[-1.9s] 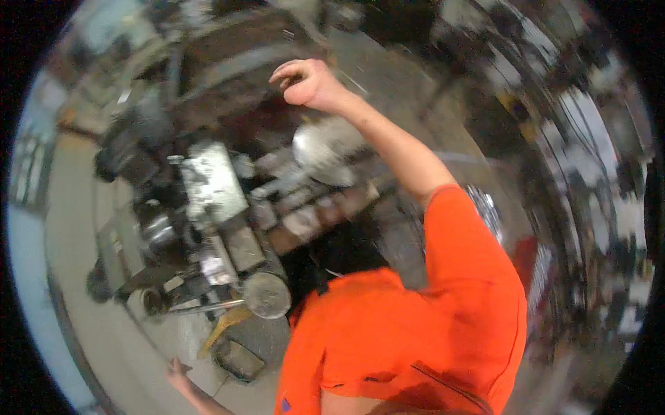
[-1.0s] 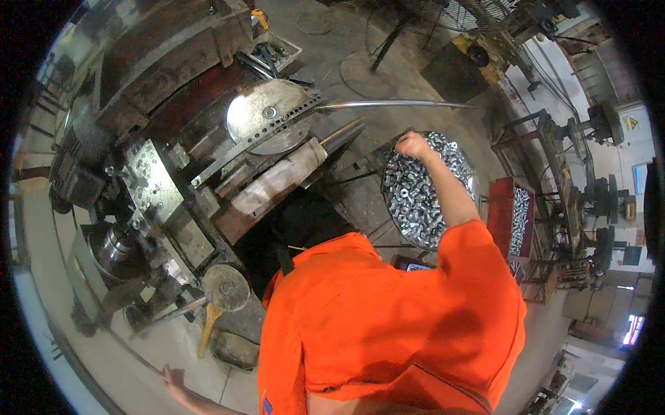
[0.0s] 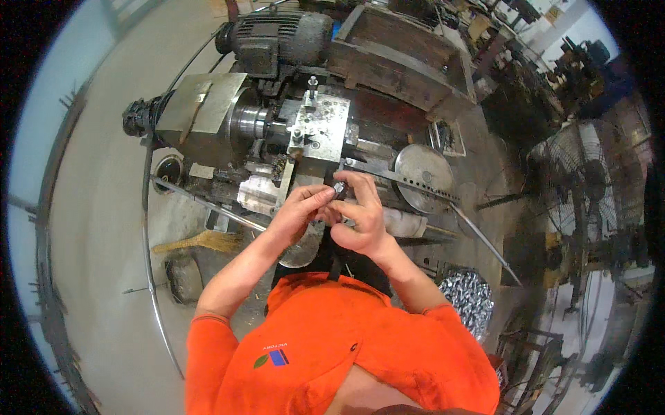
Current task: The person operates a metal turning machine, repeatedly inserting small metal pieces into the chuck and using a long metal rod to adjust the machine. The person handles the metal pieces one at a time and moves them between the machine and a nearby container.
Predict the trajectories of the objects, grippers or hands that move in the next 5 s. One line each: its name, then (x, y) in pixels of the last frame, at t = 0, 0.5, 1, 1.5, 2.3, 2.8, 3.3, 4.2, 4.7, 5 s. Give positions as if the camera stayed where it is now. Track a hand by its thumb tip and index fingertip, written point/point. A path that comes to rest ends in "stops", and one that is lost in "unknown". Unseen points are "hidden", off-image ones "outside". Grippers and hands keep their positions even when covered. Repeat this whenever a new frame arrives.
long curved metal chuck lever: (146, 249) (146, 249) (146, 249) (147, 240) (122, 224) (125, 231) stops
steel carriage lever on a disc: (486, 242) (486, 242) (486, 242) (486, 242) (486, 242) (486, 242) (478, 243) (435, 262) (477, 238) (494, 239)
small silver metal fitting: (339, 189) (312, 196) (276, 171) (278, 132) (287, 127) (279, 129) stops
left hand: (329, 188)/(339, 198) (303, 200)/(298, 205) (254, 190)/(256, 179) (161, 280)/(153, 283) (115, 256)/(111, 253) (224, 224)/(214, 218) (194, 211)/(191, 213) (191, 188)/(195, 194) (194, 190)/(196, 197) (190, 204)/(190, 211)
right hand: (340, 223)/(335, 208) (326, 229)/(321, 212) (288, 192)/(290, 184) (284, 142)/(280, 138) (286, 140)/(283, 136) (429, 194)/(427, 178) (475, 248)/(481, 246) (427, 282)/(433, 282) (474, 243)/(484, 232) (459, 232)/(478, 216)

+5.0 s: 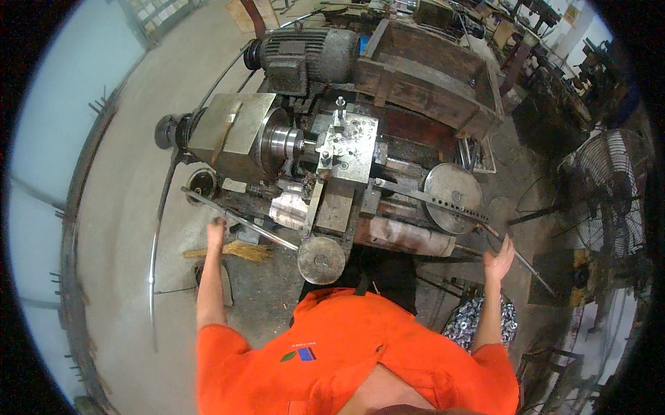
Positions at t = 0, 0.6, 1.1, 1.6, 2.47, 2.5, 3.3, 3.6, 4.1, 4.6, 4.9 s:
long curved metal chuck lever: (156, 239) (156, 239) (161, 235) (154, 232) (178, 231) (180, 225) (183, 228) (183, 228) (183, 228) (183, 228) (179, 255)
small silver metal fitting: (310, 146) (310, 146) (310, 146) (303, 144) (397, 73) (407, 69) hidden hidden hidden hidden hidden
small silver metal fitting: hidden hidden hidden hidden hidden hidden hidden hidden (487, 236) (315, 144) (309, 140)
left hand: (224, 215)/(225, 220) (252, 237)/(244, 235) (167, 243)/(160, 237) (151, 263)/(145, 274) (192, 263)/(182, 260) (194, 256)/(183, 250) (267, 202)/(259, 199) (264, 202)/(257, 198) (273, 206)/(271, 205) (176, 267)/(169, 264) (192, 273)/(185, 279)
right hand: (489, 251)/(508, 234) (466, 245)/(468, 233) (333, 159)/(327, 146) (304, 159)/(308, 151) (388, 94)/(393, 88) (401, 86)/(405, 80) (490, 301)/(491, 300) (484, 296)/(489, 299) (484, 257)/(482, 245) (321, 157)/(322, 153) (304, 151)/(310, 145)

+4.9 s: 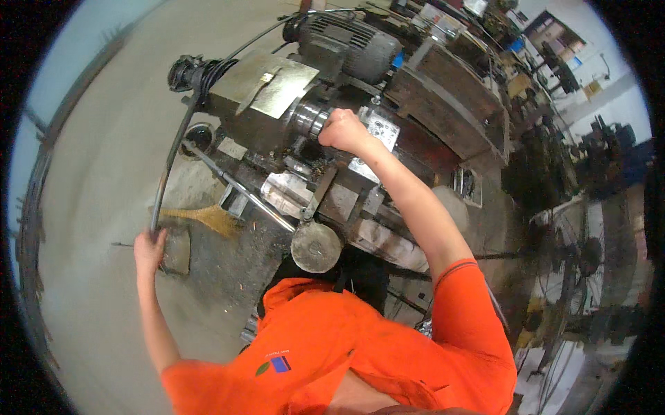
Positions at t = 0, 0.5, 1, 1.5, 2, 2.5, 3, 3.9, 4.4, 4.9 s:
long curved metal chuck lever: (158, 207) (125, 185) (138, 185) (138, 185) (138, 185) (138, 185) (138, 185) (138, 185) (138, 185) (129, 190)
steel carriage lever on a disc: (496, 307) (496, 307) (496, 307) (482, 283) (440, 299) (432, 299) (461, 291) (493, 286) stops
shiny steel tool block carriage: (377, 137) (377, 137) (377, 137) (360, 146) (365, 145) (368, 144) (371, 145) (377, 142) stops
small silver metal fitting: (324, 127) (340, 133) (328, 133) stops
left hand: (164, 232)/(155, 236) (115, 205)/(112, 201) (224, 205)/(217, 200) (211, 189)/(207, 182) (218, 156)/(218, 160) (216, 157)/(211, 156) (217, 159)/(217, 164) (239, 204)/(228, 203) (199, 183)/(194, 177) (129, 212)/(118, 219)
right hand: (325, 136)/(330, 132) (332, 132)/(338, 131) (429, 215)/(430, 208) (476, 290)/(484, 280) (430, 319)/(439, 317) (416, 317)/(424, 318) (459, 303)/(467, 300) (435, 282)/(441, 274) (400, 177)/(399, 160) (332, 141)/(331, 137)

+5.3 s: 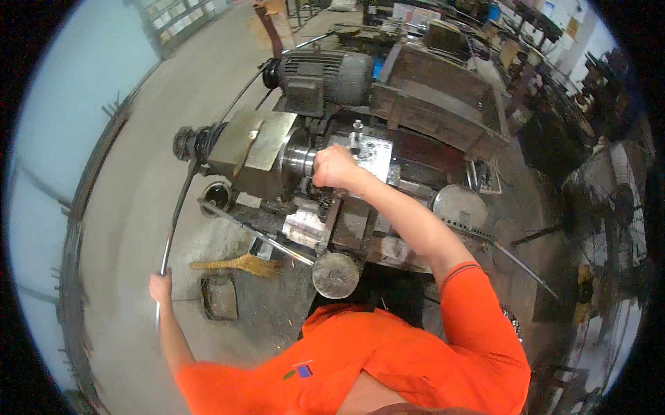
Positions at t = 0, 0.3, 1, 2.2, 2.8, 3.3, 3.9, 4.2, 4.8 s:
long curved metal chuck lever: (167, 249) (189, 251) (204, 238) (204, 238) (204, 238) (193, 252) (193, 245) (177, 247) (169, 244)
small silver metal fitting: hidden hidden hidden hidden (434, 189) (331, 164) (332, 156) (337, 161) (329, 165)
left hand: (169, 269)/(161, 276) (194, 282)/(185, 288) (222, 243)/(208, 230) (296, 220)/(293, 219) (279, 219)/(276, 215) (198, 279)/(193, 280) (203, 276)/(194, 280) (171, 273)/(166, 269) (194, 235)/(189, 229)
right hand: (322, 179)/(326, 170) (319, 178)/(322, 171) (431, 102)/(434, 89) (502, 315)/(504, 319) (443, 219)/(424, 199) (333, 175)/(329, 171) (324, 151)/(328, 155) (324, 156)/(328, 158) (429, 183)/(427, 177)

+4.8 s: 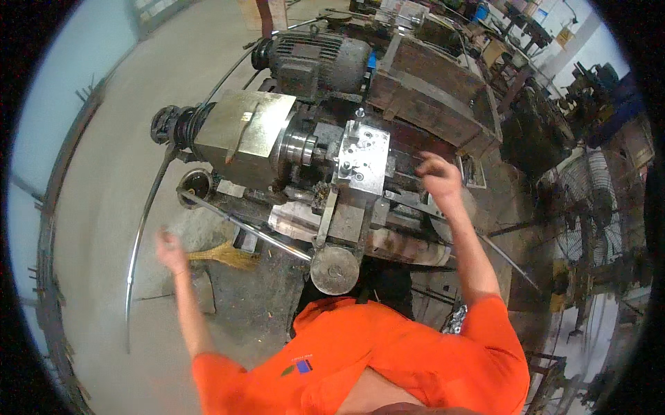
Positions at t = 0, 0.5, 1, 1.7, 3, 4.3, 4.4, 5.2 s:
long curved metal chuck lever: (136, 244) (136, 244) (136, 244) (136, 244) (136, 244) (146, 229) (156, 234) (172, 230)
steel carriage lever on a disc: (509, 259) (514, 263) (480, 282) (458, 289) (518, 263) stops
small silver metal fitting: (320, 154) (320, 154) (320, 154) (320, 154) (320, 154) (307, 151) (308, 150) (439, 92)
left hand: (170, 232)/(164, 226) (229, 239)/(224, 231) (216, 201)/(219, 208) (218, 204)/(210, 202) (250, 236)/(241, 240) (148, 254)/(140, 264) (162, 261)/(155, 269) (185, 248)/(167, 243)
right hand: (426, 176)/(424, 170) (491, 253)/(496, 241) (473, 290)/(480, 284) (446, 301)/(454, 297) (447, 277)/(451, 267) (318, 172)/(319, 164) (319, 173)/(319, 164) (438, 103)/(439, 95)

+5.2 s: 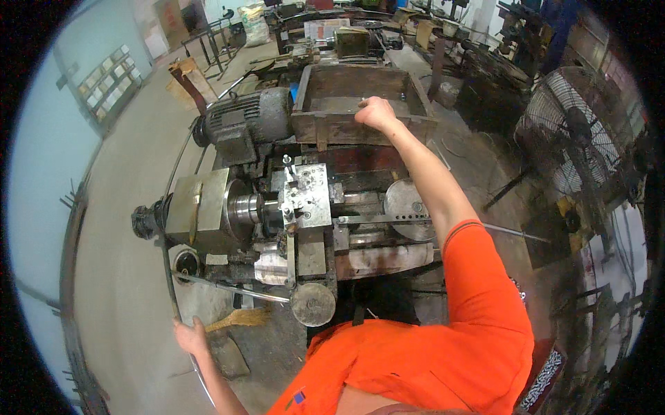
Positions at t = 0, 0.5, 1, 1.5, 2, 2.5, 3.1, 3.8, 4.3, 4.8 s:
long curved metal chuck lever: (175, 306) (181, 297) (181, 297) (181, 297) (181, 297) (181, 297) (181, 297) (180, 319) (152, 313) (159, 320)
small silver metal fitting: hidden hidden hidden hidden (475, 252) (316, 256) (272, 209) stops
left hand: (191, 319)/(176, 319) (251, 268)/(244, 268) (246, 267)/(240, 266) (246, 266)/(241, 266) (259, 263)/(258, 262) (311, 253)/(320, 261) (204, 280)/(200, 275) (189, 349)/(185, 352) (154, 320)/(146, 316) (230, 302)/(228, 299)
right hand: (360, 115)/(361, 107) (490, 221)/(488, 212) (492, 278)/(499, 276) (485, 272)/(491, 270) (473, 258)/(472, 254) (335, 283)/(320, 271) (289, 221)/(284, 215) (274, 212)/(279, 207) (290, 208)/(286, 202) (458, 223)/(458, 211)

